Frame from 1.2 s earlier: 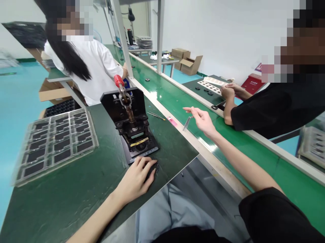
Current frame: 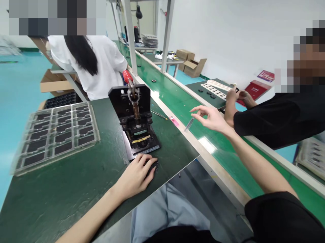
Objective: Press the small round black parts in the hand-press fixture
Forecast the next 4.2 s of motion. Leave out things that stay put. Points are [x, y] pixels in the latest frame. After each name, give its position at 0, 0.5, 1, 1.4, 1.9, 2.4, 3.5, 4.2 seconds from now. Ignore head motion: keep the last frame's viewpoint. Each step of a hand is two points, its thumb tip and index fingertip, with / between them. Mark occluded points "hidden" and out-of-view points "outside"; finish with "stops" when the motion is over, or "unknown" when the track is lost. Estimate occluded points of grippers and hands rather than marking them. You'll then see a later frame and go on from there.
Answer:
thin silvery strip: hidden [192, 124] [205, 122] [201, 121] [230, 126] [161, 131] [158, 132] [179, 139]
left hand: [154, 168]/[157, 161] [154, 168]/[157, 161] [154, 167]/[158, 160] [154, 167]/[159, 160] [156, 170]/[158, 162] [157, 176]/[157, 164] [157, 176]/[152, 162] [163, 173]/[162, 165]
right hand: [192, 115]/[191, 115] [196, 118]/[196, 122] [200, 118]/[202, 124] [192, 127]/[190, 130] [205, 130]/[203, 132] [145, 139]/[147, 141] [143, 139]/[145, 142] [164, 145]/[165, 147]

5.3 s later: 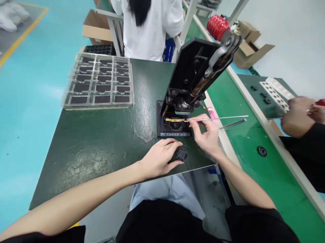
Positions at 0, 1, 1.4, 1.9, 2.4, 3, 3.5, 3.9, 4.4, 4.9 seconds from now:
round black part: [181, 154] [183, 153] [182, 153] [182, 153] [181, 154] [183, 151] [184, 150] stops
thin silvery strip: [217, 119] [209, 141] [210, 145] [208, 145] [199, 147] [240, 141] [194, 164] [187, 144] [200, 154] [250, 150]
left hand: [183, 164]/[183, 147] [183, 159]/[184, 146] [183, 160]/[184, 145] [184, 162]/[183, 144] [184, 162]/[182, 142] [182, 161]/[180, 142] [199, 162]/[199, 165] [192, 155]/[182, 160] [188, 163]/[193, 168] [185, 156]/[189, 140]
right hand: [190, 122]/[187, 125] [190, 145]/[189, 149] [189, 147]/[187, 150] [188, 148]/[186, 152] [185, 148]/[185, 152] [207, 140]/[206, 145] [197, 135]/[197, 135] [208, 134]/[204, 127] [196, 163]/[189, 159] [253, 149]/[247, 153]

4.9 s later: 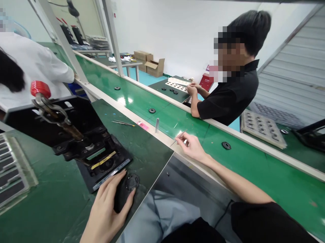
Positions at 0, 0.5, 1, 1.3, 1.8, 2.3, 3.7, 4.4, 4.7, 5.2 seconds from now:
round black part: [131, 182] [133, 184] [133, 187] [133, 188] [134, 189] [132, 189] [106, 167] [109, 168] stops
round black part: [152, 111] [152, 111] [152, 111] [152, 111] [152, 111] [152, 111] [174, 126] [146, 168] stops
thin silvery strip: [176, 140] [177, 140] [147, 150] [145, 156] [142, 167] [146, 157] [176, 127] [161, 171] [165, 169] [162, 171]
red-handled press lever: [41, 90] [41, 90] [41, 90] [41, 90] [41, 90] [41, 90] [41, 90] [49, 95] [26, 94] [94, 153]
left hand: [133, 191]/[127, 173] [134, 192]/[129, 178] [135, 195]/[128, 181] [136, 197]/[127, 180] [136, 196]/[126, 183] [137, 195]/[125, 188] [109, 174]/[92, 169] [20, 77]/[46, 98] [58, 113]/[54, 88] [92, 139]/[82, 148]
right hand: [176, 139]/[178, 142] [171, 144]/[175, 148] [133, 169]/[137, 169] [134, 175]/[140, 176] [133, 180]/[135, 182] [134, 173]/[138, 177] [169, 127]/[172, 125] [148, 176]/[147, 169] [151, 166]/[150, 166] [151, 168]/[149, 169]

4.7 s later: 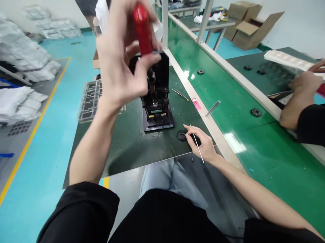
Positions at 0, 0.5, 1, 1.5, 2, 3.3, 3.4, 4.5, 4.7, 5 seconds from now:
round black part: [158, 119] [158, 119] [158, 119] [156, 120] [158, 118] [264, 99] [266, 98] [249, 100] stops
round black part: [182, 136] [182, 137] [181, 137] hidden hidden [179, 140] [177, 139] [164, 145] stops
thin silvery strip: [198, 147] [195, 147] [194, 147] [165, 129] [161, 120] [272, 98] [272, 100] [172, 107] [171, 108] [187, 118]
red-handled press lever: [143, 28] [155, 101] [145, 29] [146, 43] stops
left hand: [152, 53]/[157, 26] [159, 89]/[150, 94] [162, 29]/[152, 42] [148, 120]/[146, 120] [155, 132]/[158, 135] [177, 144]/[180, 140] [176, 140]/[178, 139] [172, 156]/[171, 140] stops
right hand: [188, 137]/[186, 136] [186, 139]/[185, 138] [185, 138]/[183, 138] [154, 124]/[157, 121] [154, 120]/[157, 116] [258, 91]/[261, 100] [260, 91]/[262, 98] [156, 113]/[160, 116] [158, 111]/[161, 115] [171, 124]/[174, 128]

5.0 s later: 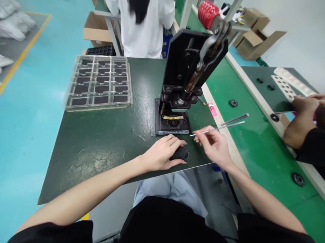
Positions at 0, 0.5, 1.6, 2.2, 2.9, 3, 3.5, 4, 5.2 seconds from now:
round black part: [182, 153] [184, 151] [185, 153] [188, 156] [188, 156] [187, 156] [186, 154] [184, 153] [177, 121]
thin silvery strip: [217, 128] [209, 142] [256, 148] [200, 138] [206, 163] [219, 155] [206, 142] [201, 145] [282, 174]
left hand: [187, 164]/[186, 146] [187, 163]/[186, 145] [188, 164]/[184, 146] [188, 152]/[188, 158] [190, 165]/[191, 162] [191, 165]/[193, 155] [186, 161]/[188, 144] [185, 161]/[187, 145] [177, 126]/[171, 115]
right hand: [196, 132]/[195, 135] [191, 146]/[189, 150] [215, 139]/[209, 138] [205, 142]/[198, 130] [195, 161]/[192, 161] [203, 154]/[201, 156] [196, 146]/[198, 152] [191, 149]/[190, 151] [269, 151]/[264, 147]

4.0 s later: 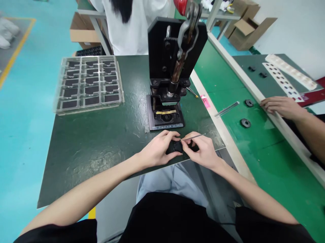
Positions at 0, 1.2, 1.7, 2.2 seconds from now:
round black part: [177, 146] [168, 116] [168, 115] [171, 118]
round black part: [245, 123] [245, 123] [265, 138] [270, 152]
thin silvery strip: [194, 137] [273, 158] [263, 149] [247, 164]
left hand: [180, 154]/[180, 138] [170, 121]/[163, 111] [167, 118]/[161, 111] outside
right hand: [185, 142]/[184, 144] [261, 137]/[256, 133] [246, 140]/[257, 142] [229, 151]/[234, 148]

